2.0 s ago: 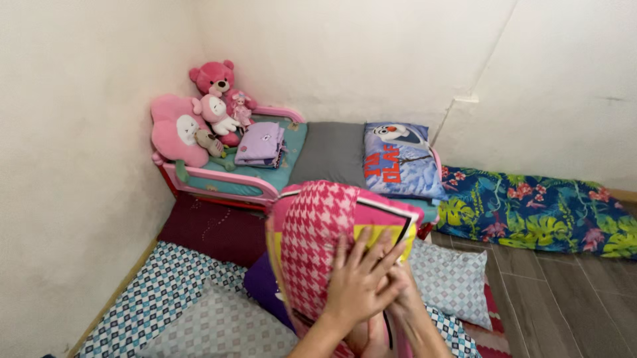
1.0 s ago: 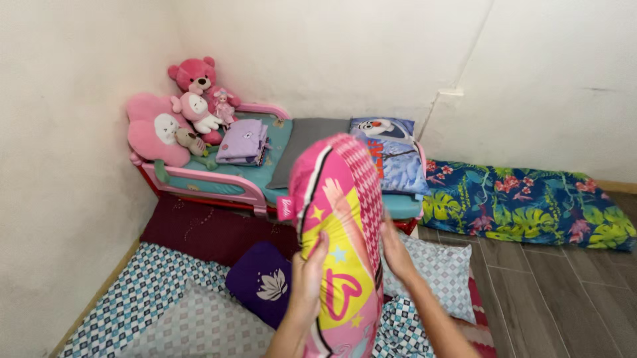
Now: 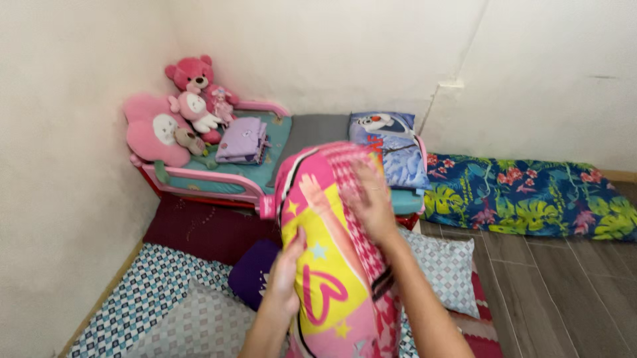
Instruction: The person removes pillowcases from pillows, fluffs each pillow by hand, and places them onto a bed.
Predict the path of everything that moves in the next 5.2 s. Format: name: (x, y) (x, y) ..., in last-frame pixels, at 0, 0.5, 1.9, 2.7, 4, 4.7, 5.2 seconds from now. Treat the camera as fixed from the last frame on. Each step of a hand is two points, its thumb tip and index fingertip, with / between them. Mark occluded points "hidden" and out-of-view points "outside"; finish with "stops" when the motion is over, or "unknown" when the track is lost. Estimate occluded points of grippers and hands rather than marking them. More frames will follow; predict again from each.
pink Barbie pillow: (343, 273) (332, 270) (327, 282) (330, 260) (373, 277) (307, 243) (301, 231)
left hand: (301, 228)/(321, 226) (304, 245)/(277, 224) (301, 264)/(304, 285) (295, 234)/(308, 250) (309, 263)/(312, 264) (266, 251)/(274, 265) (259, 242)/(275, 255)
right hand: (349, 192)/(354, 167) (376, 250)/(364, 247) (378, 294)/(381, 282) (322, 258)/(325, 218) (427, 264)/(419, 257) (361, 281)/(369, 264) (364, 266)/(367, 253)

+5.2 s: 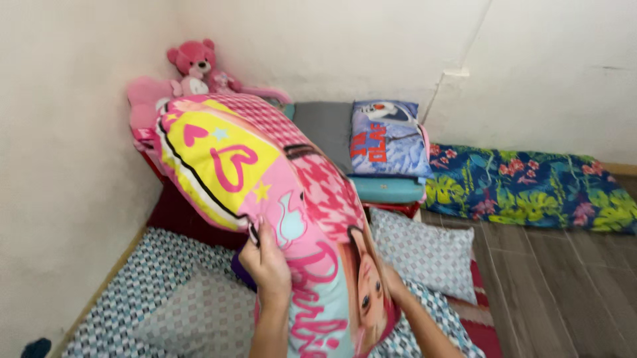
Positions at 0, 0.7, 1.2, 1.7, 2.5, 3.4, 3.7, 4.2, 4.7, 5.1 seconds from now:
pink Barbie pillow: (304, 214) (321, 196) (319, 193) (328, 220) (267, 237) (338, 252) (358, 229) (349, 250) (340, 267) (361, 246)
left hand: (263, 223)/(279, 235) (290, 201)/(300, 215) (289, 190)/(299, 195) (295, 191)/(306, 205) (288, 213)/(293, 240) (325, 234)/(313, 224) (350, 282)/(335, 247) (397, 242)/(376, 188) (365, 256)/(357, 232) (288, 302)/(278, 260)
right hand: (366, 250)/(368, 238) (397, 253)/(390, 245) (367, 290)/(383, 259) (323, 266)/(327, 229) (363, 235)/(362, 232) (383, 217)/(376, 210) (402, 226)/(396, 216) (392, 261)/(386, 245) (375, 243)/(369, 236) (408, 193)/(397, 190)

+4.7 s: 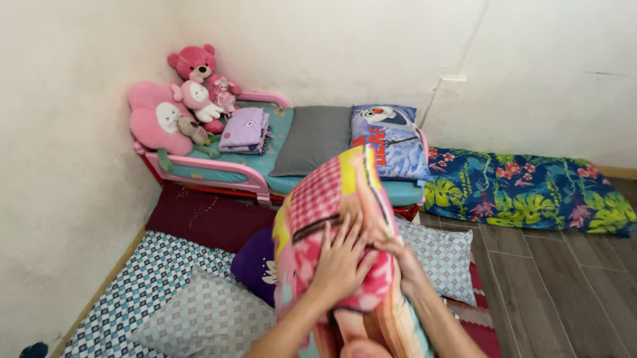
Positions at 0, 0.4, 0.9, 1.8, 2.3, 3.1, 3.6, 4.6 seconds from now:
pink Barbie pillow: (343, 268) (364, 249) (410, 251) (335, 251) (344, 248) (388, 235) (361, 259) (386, 233)
left hand: (369, 257)/(362, 233) (291, 303)/(282, 261) (297, 258)/(318, 228) (255, 222)/(273, 222) (387, 231)/(376, 181) (304, 219)/(306, 209) (311, 231)/(315, 227) (308, 239)/(301, 238)
right hand: (378, 246)/(372, 238) (410, 196)/(399, 194) (426, 202)/(406, 209) (397, 226)/(392, 213) (383, 242)/(379, 227) (449, 206)/(434, 200) (333, 256)/(336, 223) (438, 235)/(424, 230)

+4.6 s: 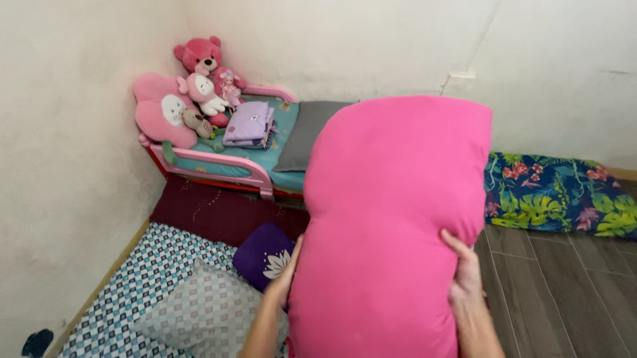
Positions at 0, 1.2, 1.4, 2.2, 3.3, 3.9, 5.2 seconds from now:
pink Barbie pillow: (388, 229) (353, 256) (353, 260) (360, 263) (360, 259) (361, 264) (368, 265)
left hand: (309, 234)/(302, 233) (346, 218)/(330, 198) (413, 248)/(400, 210) (359, 274)/(344, 243) (323, 179)/(312, 210) (330, 201)/(321, 237) (389, 244)/(378, 203)
right hand: (441, 232)/(427, 226) (399, 228)/(391, 222) (394, 223)/(391, 214) (394, 219)/(386, 221) (371, 188)/(414, 146) (359, 210)/(361, 174) (409, 243)/(414, 210)

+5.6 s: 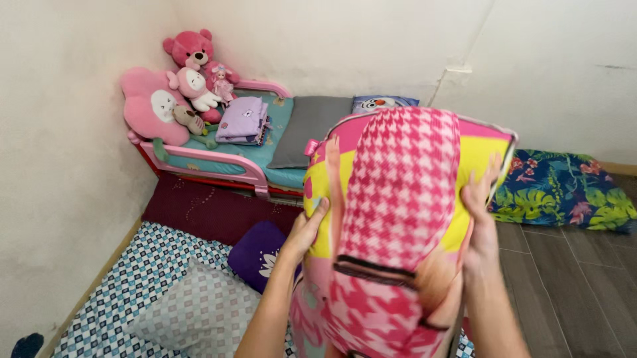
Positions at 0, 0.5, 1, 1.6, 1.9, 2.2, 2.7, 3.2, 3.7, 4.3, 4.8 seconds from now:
pink Barbie pillow: (390, 249) (369, 246) (356, 246) (324, 255) (343, 255) (366, 266) (389, 236) (367, 249) (358, 251) (356, 229) (400, 230)
left hand: (324, 202)/(329, 208) (328, 219)/(339, 224) (319, 222)/(328, 220) (298, 237)/(274, 219) (357, 256)/(327, 215) (301, 238)/(301, 237) (319, 225)/(316, 216) (322, 226)/(324, 249) (303, 232)/(308, 263) (294, 205)/(286, 210) (319, 236)/(317, 214)
right hand: (466, 191)/(466, 168) (385, 207)/(402, 170) (344, 247)/(352, 206) (376, 246)/(359, 243) (384, 264)/(367, 255) (411, 267)/(399, 259) (452, 235)/(430, 224) (339, 274)/(343, 231) (338, 253)/(348, 217) (414, 244)/(405, 234) (447, 244)/(448, 221)

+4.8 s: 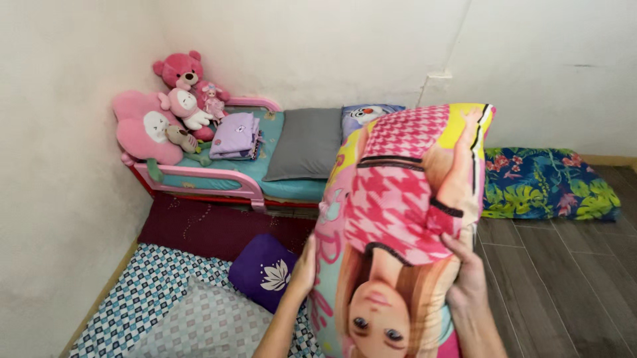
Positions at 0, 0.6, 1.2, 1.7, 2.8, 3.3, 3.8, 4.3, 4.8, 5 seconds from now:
pink Barbie pillow: (396, 227) (390, 226) (340, 226) (326, 227) (328, 225) (377, 234) (380, 230) (368, 243) (390, 250) (358, 272)
left hand: (318, 238)/(315, 217) (315, 226)/(313, 220) (292, 210)/(303, 224) (263, 206)/(277, 220) (248, 194)/(249, 205) (314, 229)/(299, 210) (317, 251)/(299, 225) (338, 299)/(323, 261) (355, 275)/(358, 239) (363, 255)/(360, 232)
right hand: (442, 237)/(441, 215) (447, 229)/(440, 212) (380, 218)/(382, 201) (372, 259)/(376, 226) (376, 220)/(367, 220) (413, 228)/(410, 219) (416, 213)/(413, 202) (413, 217)/(406, 212) (431, 204)/(419, 205) (416, 200)/(421, 193)

